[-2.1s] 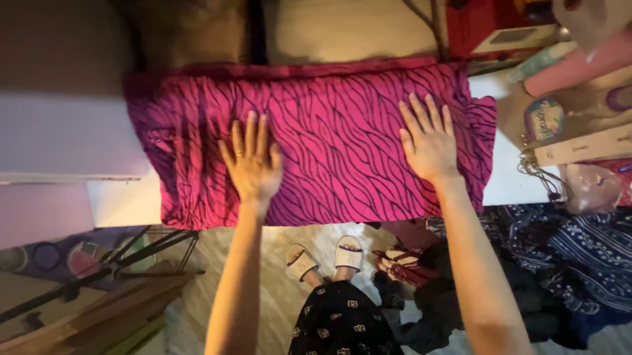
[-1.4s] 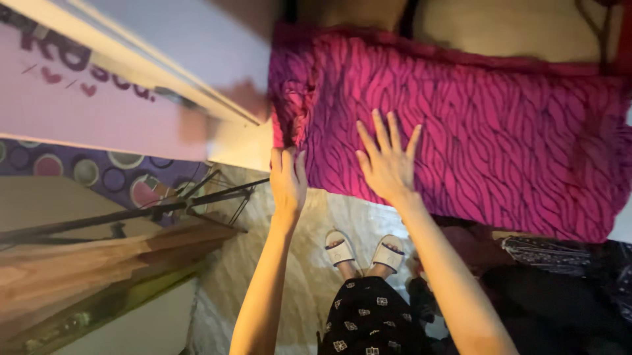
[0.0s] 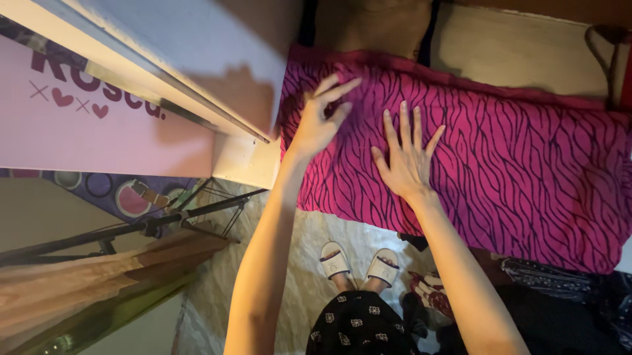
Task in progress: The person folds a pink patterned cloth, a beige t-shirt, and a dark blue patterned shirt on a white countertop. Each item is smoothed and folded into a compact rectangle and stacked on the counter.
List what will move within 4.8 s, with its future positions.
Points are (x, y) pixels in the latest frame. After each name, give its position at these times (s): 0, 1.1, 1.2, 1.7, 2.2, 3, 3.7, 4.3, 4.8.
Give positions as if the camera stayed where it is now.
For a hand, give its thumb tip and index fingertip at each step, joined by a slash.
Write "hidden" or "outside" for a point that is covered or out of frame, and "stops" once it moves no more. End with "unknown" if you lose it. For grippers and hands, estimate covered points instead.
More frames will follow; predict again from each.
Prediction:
pink zebra-patterned cloth: (449, 160) (437, 164) (434, 165) (413, 162) (384, 162) (375, 155) (452, 184) (469, 179) (455, 185)
left hand: (347, 109)/(357, 81) (389, 149)/(390, 115) (386, 148)/(388, 114) (445, 202)/(456, 172) (430, 170)/(430, 164) (385, 181)/(375, 140) (474, 218)/(485, 184) (506, 155)/(499, 155) (508, 202)/(505, 170)
right hand: (374, 149)/(389, 111) (435, 162)/(453, 131) (471, 167)/(495, 137) (538, 220)/(595, 235) (456, 217)/(474, 171) (448, 191)/(475, 174) (557, 241)/(579, 232) (527, 223)/(553, 198) (511, 216)/(523, 186)

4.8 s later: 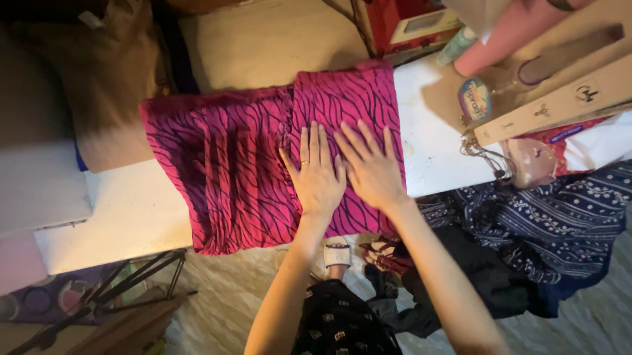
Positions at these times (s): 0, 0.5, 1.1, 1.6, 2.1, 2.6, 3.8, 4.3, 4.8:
pink zebra-patterned cloth: (281, 160) (275, 144) (230, 160) (236, 158) (233, 154) (244, 151) (279, 127) (280, 126) (282, 121)
left hand: (335, 154)/(317, 126) (327, 165)/(316, 137) (192, 173)/(214, 160) (208, 182)/(198, 160) (227, 160)/(198, 136) (227, 166)/(196, 175) (221, 186)/(198, 173) (202, 135)/(197, 130) (217, 179)/(183, 169)
right hand: (347, 165)/(339, 134) (379, 162)/(399, 139) (219, 198)/(212, 157) (240, 188)/(234, 155) (233, 157)/(218, 128) (243, 138)/(242, 104) (380, 152)/(394, 149) (388, 95)/(407, 84) (376, 149)/(398, 131)

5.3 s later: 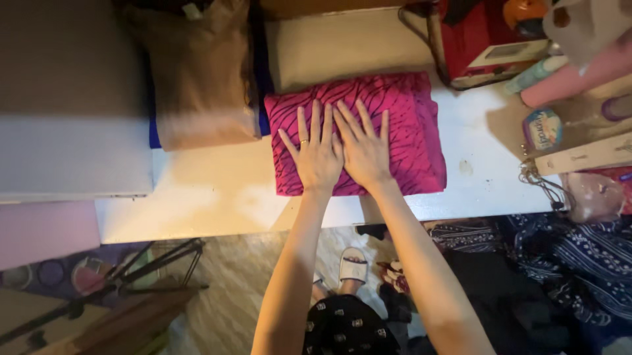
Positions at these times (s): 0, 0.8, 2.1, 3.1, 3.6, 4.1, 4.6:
pink zebra-patterned cloth: (357, 136) (356, 149) (358, 170) (356, 169) (346, 121) (340, 122) (355, 143)
left hand: (337, 131)/(328, 98) (324, 205)/(347, 183) (289, 115)/(278, 116) (325, 142)/(308, 126) (295, 149)/(300, 132) (278, 175)/(281, 168) (265, 97)/(246, 84)
right hand: (336, 135)/(337, 103) (365, 221)/(355, 176) (423, 103)/(431, 112) (381, 146)/(369, 95) (429, 123)/(438, 100) (430, 158)/(423, 141) (425, 80)/(465, 48)

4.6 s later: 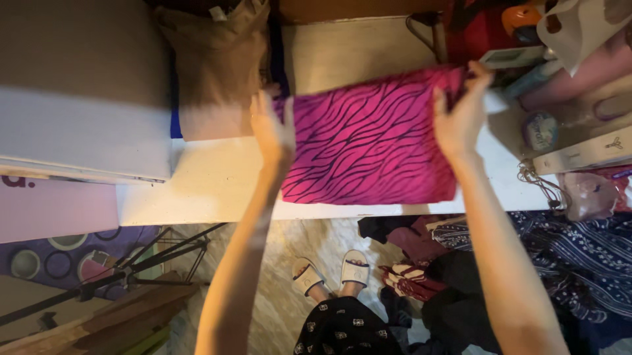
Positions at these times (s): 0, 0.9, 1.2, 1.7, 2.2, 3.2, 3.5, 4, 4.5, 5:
pink zebra-patterned cloth: (367, 140) (366, 150) (366, 150) (366, 150) (366, 150) (366, 150) (366, 150) (357, 160) (352, 151) (338, 153)
beige t-shirt: (222, 74) (213, 88) (203, 91) (204, 83) (259, 143) (373, 145) (353, 166) (350, 170) (350, 157) (343, 153)
left hand: (288, 93)/(272, 80) (276, 135)/(272, 110) (244, 123)/(236, 99) (262, 183)/(256, 167) (238, 162)/(248, 151) (283, 140)/(286, 106) (311, 171)/(275, 137) (308, 169)/(301, 137) (312, 187)/(295, 180) (314, 171)/(280, 163)
right hand: (435, 89)/(473, 61) (333, 152)/(336, 125) (294, 138)/(287, 130) (256, 109)/(254, 110) (336, 174)/(326, 147) (393, 193)/(403, 179) (412, 190)/(403, 184) (388, 205)/(392, 198) (387, 177)/(412, 161) (374, 155)/(388, 157)

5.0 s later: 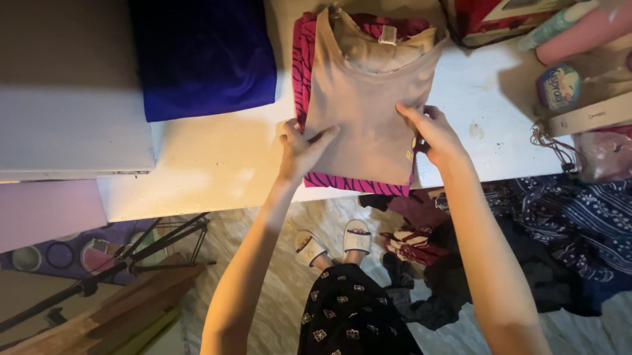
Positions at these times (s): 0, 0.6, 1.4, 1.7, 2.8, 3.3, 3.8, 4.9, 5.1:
pink zebra-patterned cloth: (357, 106) (349, 149) (350, 133) (334, 122) (247, 72) stops
beige t-shirt: (367, 104) (366, 133) (348, 130) (330, 117) (236, 19) stops
left hand: (331, 128)/(294, 120) (305, 149)/(319, 139) (273, 145)/(273, 120) (253, 140)/(237, 99) (264, 139)/(247, 107) (255, 132)/(236, 106) (254, 164)/(235, 136) (545, 280)/(584, 265) (578, 288)/(604, 280)
right hand: (398, 107)/(410, 110) (415, 127)/(404, 119) (445, 101)/(413, 118) (388, 128)/(397, 106) (283, 147)/(279, 111) (280, 142)/(278, 111) (291, 176)/(287, 141) (563, 327)/(606, 310) (586, 334)/(629, 319)

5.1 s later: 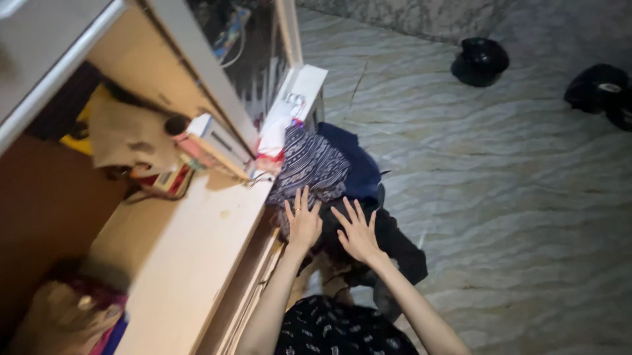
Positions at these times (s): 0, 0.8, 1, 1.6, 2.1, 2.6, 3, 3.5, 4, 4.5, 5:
dark blue patterned shirt: (311, 168) (306, 186) (318, 199) (215, 257) outside outside (197, 329) (184, 343) outside (191, 339) (197, 329)
left hand: (317, 218)/(319, 202) (354, 168)/(347, 175) (351, 177)/(345, 175) (201, 299)/(144, 284) outside outside outside outside outside outside outside
right hand: (339, 232)/(333, 208) (335, 211)/(352, 175) (335, 200)/(336, 180) (194, 297)/(172, 232) outside outside outside outside outside outside outside

